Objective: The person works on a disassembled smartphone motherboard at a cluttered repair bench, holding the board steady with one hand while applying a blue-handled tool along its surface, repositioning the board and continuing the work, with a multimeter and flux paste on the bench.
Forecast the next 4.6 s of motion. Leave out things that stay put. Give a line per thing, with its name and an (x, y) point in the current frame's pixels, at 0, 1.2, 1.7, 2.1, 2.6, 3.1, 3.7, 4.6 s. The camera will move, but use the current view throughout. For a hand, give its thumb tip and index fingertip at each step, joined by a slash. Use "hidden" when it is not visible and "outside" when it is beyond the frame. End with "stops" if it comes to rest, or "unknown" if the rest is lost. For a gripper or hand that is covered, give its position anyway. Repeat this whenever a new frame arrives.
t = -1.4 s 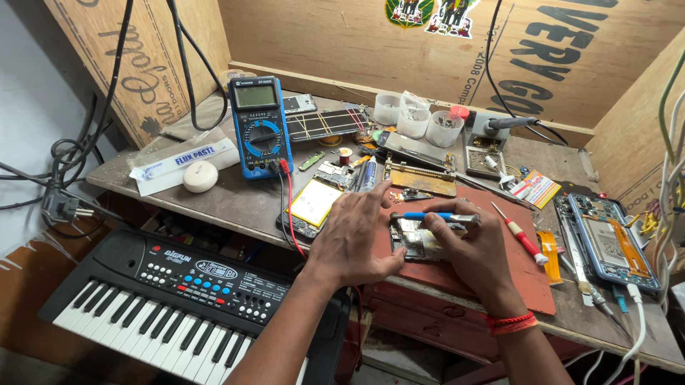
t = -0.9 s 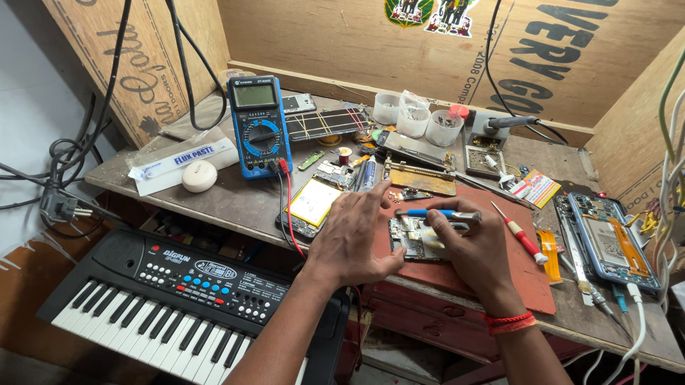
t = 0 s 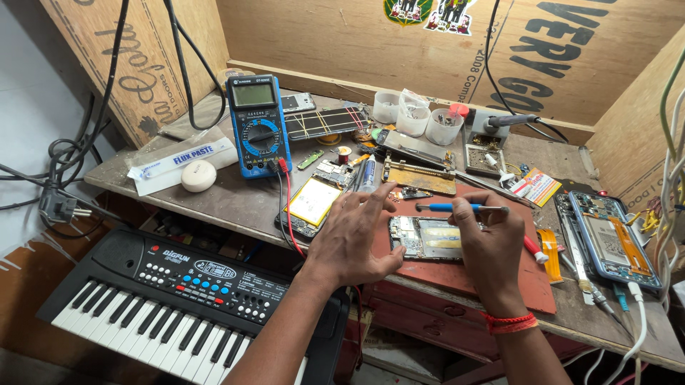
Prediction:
right hand: (456, 201)/(456, 203) (460, 204)/(465, 212) (448, 206)/(450, 210) (442, 208)/(446, 207) (444, 208)/(446, 205) (452, 201)/(453, 206) (453, 202)/(453, 207) (445, 205)/(446, 202)

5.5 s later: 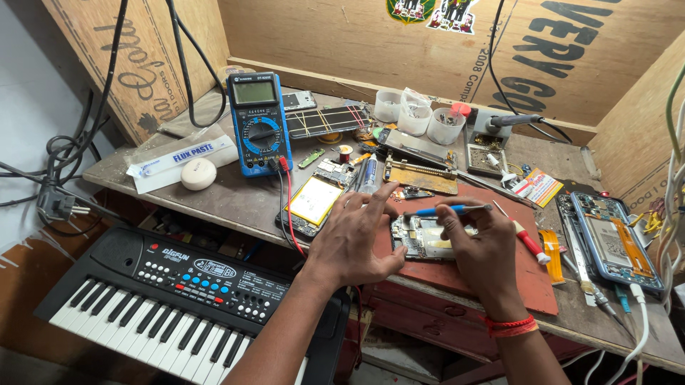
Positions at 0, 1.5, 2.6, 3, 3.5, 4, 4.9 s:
blue-handled cleaning brush: (448, 211) (440, 213) (453, 216) (469, 215) (439, 217) (463, 209) (437, 212)
right hand: (441, 210)/(440, 203) (444, 214)/(437, 206) (452, 209)/(448, 216) (470, 200)/(464, 211) (435, 213)/(433, 218) (462, 199)/(457, 206) (436, 213)/(431, 212)

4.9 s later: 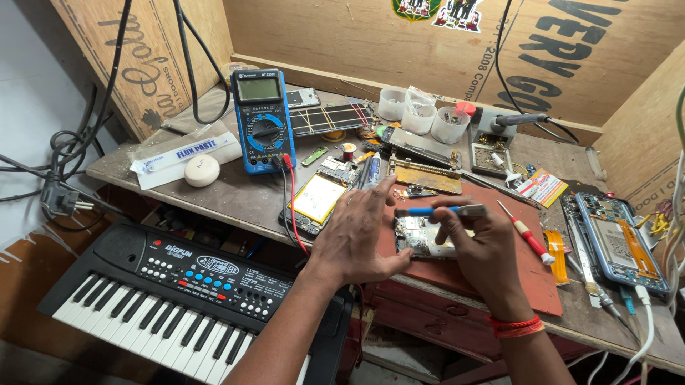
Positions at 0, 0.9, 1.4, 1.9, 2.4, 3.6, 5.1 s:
blue-handled cleaning brush: (440, 212) (444, 208) (461, 218) (457, 220) (461, 218) (464, 212) (471, 213)
right hand: (440, 213)/(434, 211) (445, 209)/(440, 204) (463, 206)/(457, 217) (458, 204)/(454, 218) (464, 202)/(458, 216) (463, 197)/(461, 212) (472, 199)/(468, 210)

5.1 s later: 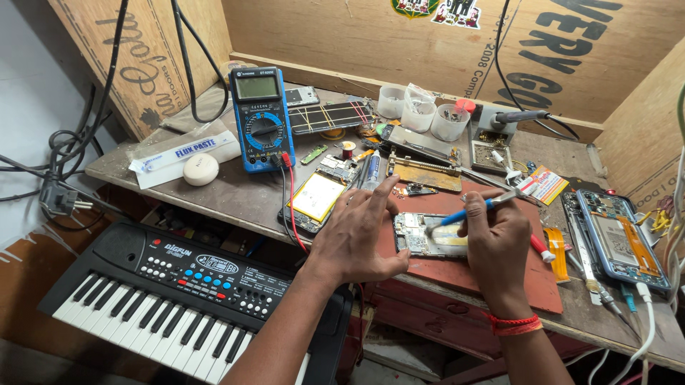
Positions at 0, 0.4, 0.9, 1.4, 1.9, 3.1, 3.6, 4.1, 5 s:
blue-handled cleaning brush: (471, 211) (478, 209) (470, 211) (469, 209) (487, 206) (478, 204) (466, 193) (476, 183) (441, 194)
right hand: (472, 196)/(468, 207) (483, 192)/(473, 204) (471, 195)/(467, 205) (467, 196)/(463, 204) (487, 189)/(479, 203) (479, 189)/(471, 199) (470, 187)/(462, 184) (459, 184)/(464, 177) (428, 193)/(435, 190)

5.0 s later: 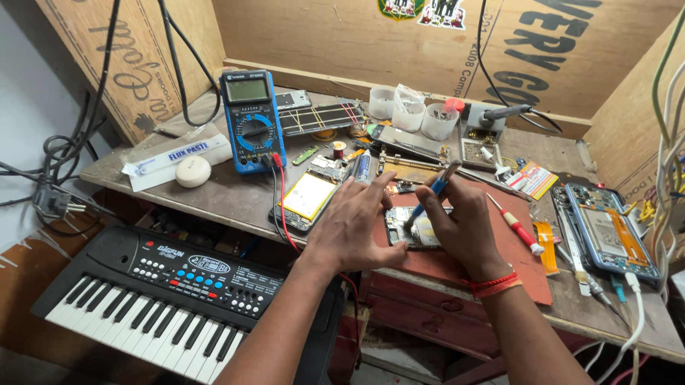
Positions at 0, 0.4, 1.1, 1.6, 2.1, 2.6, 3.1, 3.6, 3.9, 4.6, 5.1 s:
blue-handled cleaning brush: (432, 192) (435, 197) (434, 199) (433, 191) (465, 187) (431, 216) (443, 213) (438, 214) (441, 210) (451, 206) (439, 216)
left hand: (402, 248)/(389, 169) (400, 249)/(392, 171) (391, 240)/(388, 165) (377, 228)/(384, 164) (380, 222)/(383, 164) (398, 231)/(385, 163) (395, 231)/(384, 163) (393, 224)/(384, 163) stops
right hand: (420, 191)/(426, 189) (425, 191)/(425, 195) (418, 198)/(420, 197) (417, 196)/(420, 193) (458, 172)/(455, 194) (413, 206)/(427, 212) (427, 195)/(436, 208) (420, 203)/(423, 211) (426, 195)/(429, 206) (436, 188)/(437, 207) (418, 200)/(427, 218)

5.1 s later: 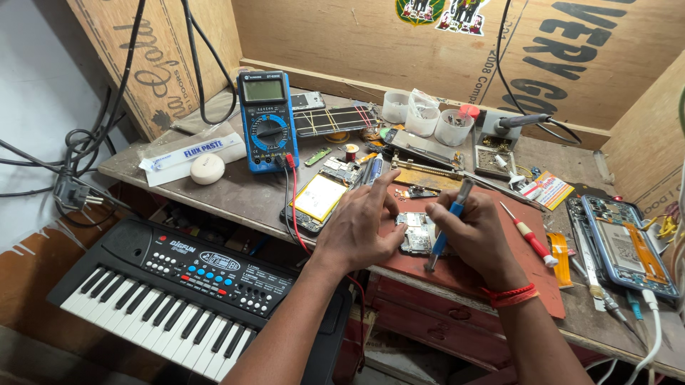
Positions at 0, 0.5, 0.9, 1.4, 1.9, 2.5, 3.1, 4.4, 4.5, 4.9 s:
blue-handled cleaning brush: (449, 222) (480, 201) stops
left hand: (402, 229)/(396, 168) (412, 266)/(413, 257) (416, 263)/(419, 258) (405, 221)/(405, 224) (410, 262)/(402, 259) (407, 257)/(400, 261) (418, 256)/(407, 253) (416, 265)/(420, 260) (409, 260)/(406, 257) (418, 255)/(408, 251)
right hand: (429, 205)/(438, 224) (470, 176)/(470, 201) stops

